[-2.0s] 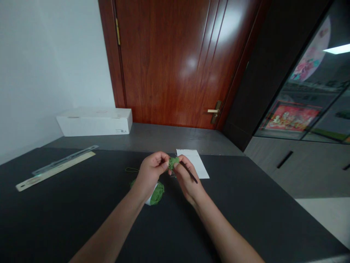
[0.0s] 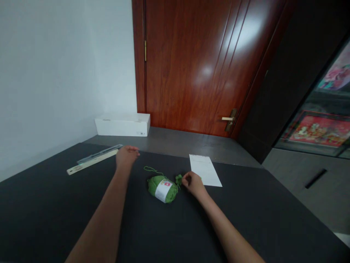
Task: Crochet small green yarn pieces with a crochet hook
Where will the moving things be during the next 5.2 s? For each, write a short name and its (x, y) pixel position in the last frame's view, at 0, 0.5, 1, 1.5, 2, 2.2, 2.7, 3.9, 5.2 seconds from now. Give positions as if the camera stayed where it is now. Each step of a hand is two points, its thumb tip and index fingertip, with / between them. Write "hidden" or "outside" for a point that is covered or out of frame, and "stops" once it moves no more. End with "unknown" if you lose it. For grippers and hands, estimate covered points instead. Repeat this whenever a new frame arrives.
small green crocheted piece: (179, 179) (178, 183) (178, 183) (178, 183) (178, 183) (178, 183) (178, 183) (178, 183) (182, 167)
long cream needle card: (94, 161) (113, 163) (128, 165) (145, 159) (177, 177) (177, 180) (177, 180) (141, 169) (143, 168)
metal yarn needle: hidden hidden hidden hidden hidden hidden (176, 177) (185, 167) hidden
right hand: (183, 181)/(184, 181) (187, 184)/(183, 184) (187, 184)/(182, 183) (189, 178)/(182, 177) (179, 174)/(180, 167) (178, 175)/(180, 172) (180, 176)/(181, 175) (190, 169)/(187, 171) (186, 165)/(188, 164)

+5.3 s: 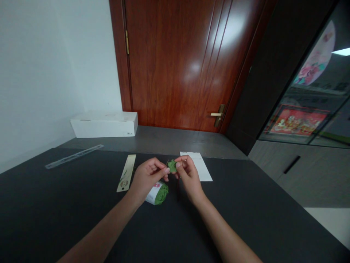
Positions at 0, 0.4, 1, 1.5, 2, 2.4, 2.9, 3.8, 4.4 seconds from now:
small green crocheted piece: (172, 167) (167, 169) (173, 168) (175, 167) (177, 172) (175, 169) (176, 172) (172, 180) (175, 181)
metal yarn needle: hidden (164, 163) (160, 159) (162, 163) (166, 168) (163, 167) (160, 161) (169, 164) (170, 166)
left hand: (170, 170)/(164, 170) (166, 169)/(159, 168) (166, 167)/(159, 168) (166, 168)/(159, 170) (167, 173)/(160, 174) (165, 173)/(159, 174) (162, 166)/(157, 166) (169, 169)/(169, 170) (170, 171)/(170, 172)
right hand: (177, 163)/(177, 163) (171, 171)/(170, 168) (174, 169)/(177, 170) (178, 164)/(177, 165) (180, 163)/(181, 168) (180, 162)/(182, 160) (180, 160)/(180, 164) (173, 165)/(173, 169) (174, 165)/(176, 168)

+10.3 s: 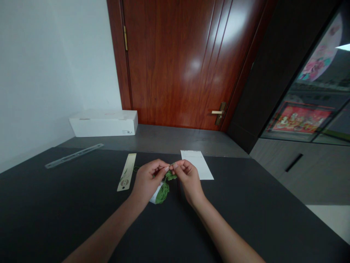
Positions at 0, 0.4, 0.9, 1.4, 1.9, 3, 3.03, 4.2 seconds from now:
right hand: (173, 164)/(173, 167) (174, 164)/(174, 167) (175, 163)/(174, 167) (175, 163)/(174, 166) (173, 165)/(174, 165) (173, 164)/(174, 167) (173, 164)/(175, 167) (181, 159)/(180, 162)

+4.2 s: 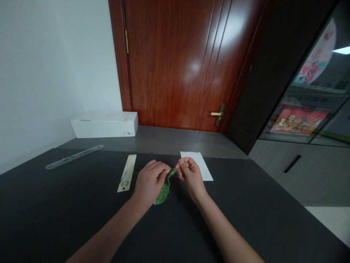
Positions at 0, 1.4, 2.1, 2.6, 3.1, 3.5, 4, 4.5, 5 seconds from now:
small green crocheted piece: (172, 173) (168, 171) (168, 167) (169, 170) (164, 167) stops
metal yarn needle: hidden (171, 158) (170, 170) (169, 170) (166, 168) (166, 160) stops
left hand: (167, 169)/(170, 174) (167, 170)/(165, 170) (169, 168)/(169, 168) (170, 172)/(169, 174) (168, 170)/(169, 165) (167, 168)/(168, 163) (170, 171)/(170, 165) (168, 171)/(167, 165) (169, 168)/(167, 166)
right hand: (180, 160)/(180, 163) (172, 166)/(173, 169) (173, 170)/(170, 174) (171, 171)/(173, 172) (170, 171)/(169, 171) (172, 168)/(173, 170) (170, 167)/(170, 169) stops

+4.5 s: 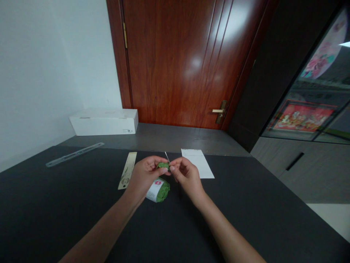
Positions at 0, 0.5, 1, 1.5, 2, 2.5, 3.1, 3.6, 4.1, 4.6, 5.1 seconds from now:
metal yarn needle: (167, 159) (169, 157) (170, 159) (170, 157) (166, 160) (162, 160) (162, 161) (167, 168) (168, 168) (167, 168) (166, 171)
left hand: (170, 169)/(168, 163) (170, 166)/(168, 164) (169, 167)/(168, 159) (172, 168)/(169, 164) (168, 165)/(165, 161) (166, 161)/(163, 160) (164, 160)/(160, 159) (170, 167)/(166, 165) (169, 166)/(167, 163) (167, 164)/(165, 161) (165, 163)/(164, 159)
right hand: (170, 167)/(171, 167) (172, 166)/(172, 166) (171, 165)/(172, 168) (171, 164)/(173, 167) (169, 168)/(170, 169) (175, 162)/(169, 167) (170, 165)/(171, 170) (167, 169)/(170, 171) stops

